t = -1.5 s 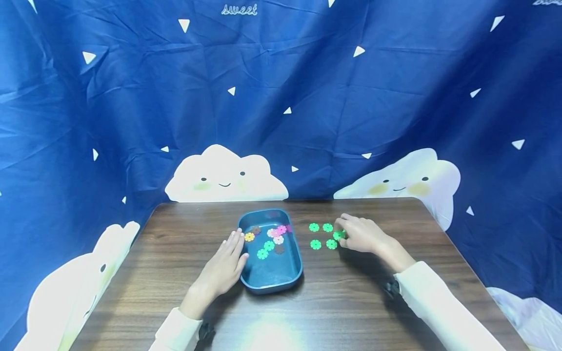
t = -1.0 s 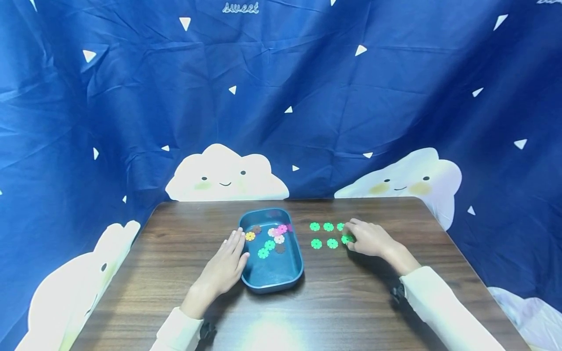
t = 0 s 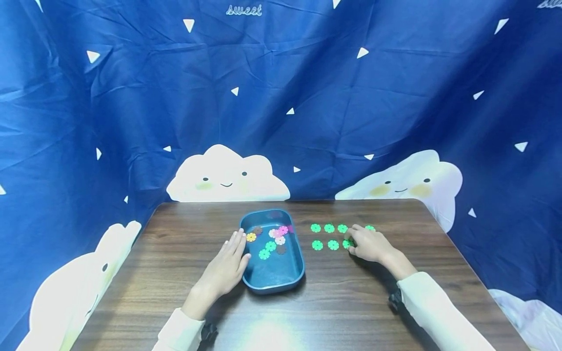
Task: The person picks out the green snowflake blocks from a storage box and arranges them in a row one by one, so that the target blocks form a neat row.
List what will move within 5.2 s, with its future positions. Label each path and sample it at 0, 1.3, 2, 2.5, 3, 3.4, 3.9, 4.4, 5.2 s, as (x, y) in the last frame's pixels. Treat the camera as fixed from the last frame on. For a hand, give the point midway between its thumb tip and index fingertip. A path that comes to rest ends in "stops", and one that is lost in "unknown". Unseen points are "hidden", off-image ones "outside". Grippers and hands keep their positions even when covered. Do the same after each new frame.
green snowflake block: (264, 254) (264, 254) (264, 254) (264, 254) (263, 255) (260, 248) (260, 248) (259, 247) (262, 239)
right hand: (354, 243) (307, 223) (269, 230) (263, 242) (268, 253) (268, 247) (267, 246) (265, 245) (266, 238)

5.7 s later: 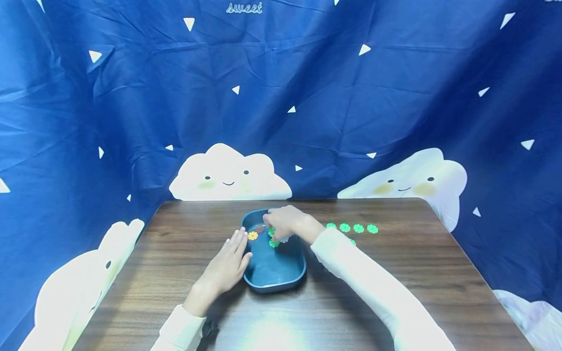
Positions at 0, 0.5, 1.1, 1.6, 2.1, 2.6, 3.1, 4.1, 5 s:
green snowflake block: (272, 233) (288, 224) (319, 217) (344, 219) (364, 228) (363, 240) stops
right hand: (277, 235) (293, 227) (325, 220) (350, 220) (366, 229) (369, 240) (369, 242) (351, 226) (287, 224)

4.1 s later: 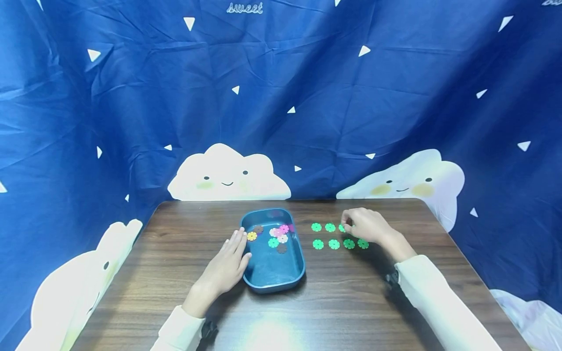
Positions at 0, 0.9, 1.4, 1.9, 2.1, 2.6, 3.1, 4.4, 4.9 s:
green snowflake block: (273, 243) (273, 243) (273, 243) (273, 243) (272, 244) hidden hidden (273, 232) (292, 224)
right hand: (350, 226) (287, 224) (275, 230) (280, 238) (280, 240) (270, 238) (270, 239) (278, 229) (296, 225)

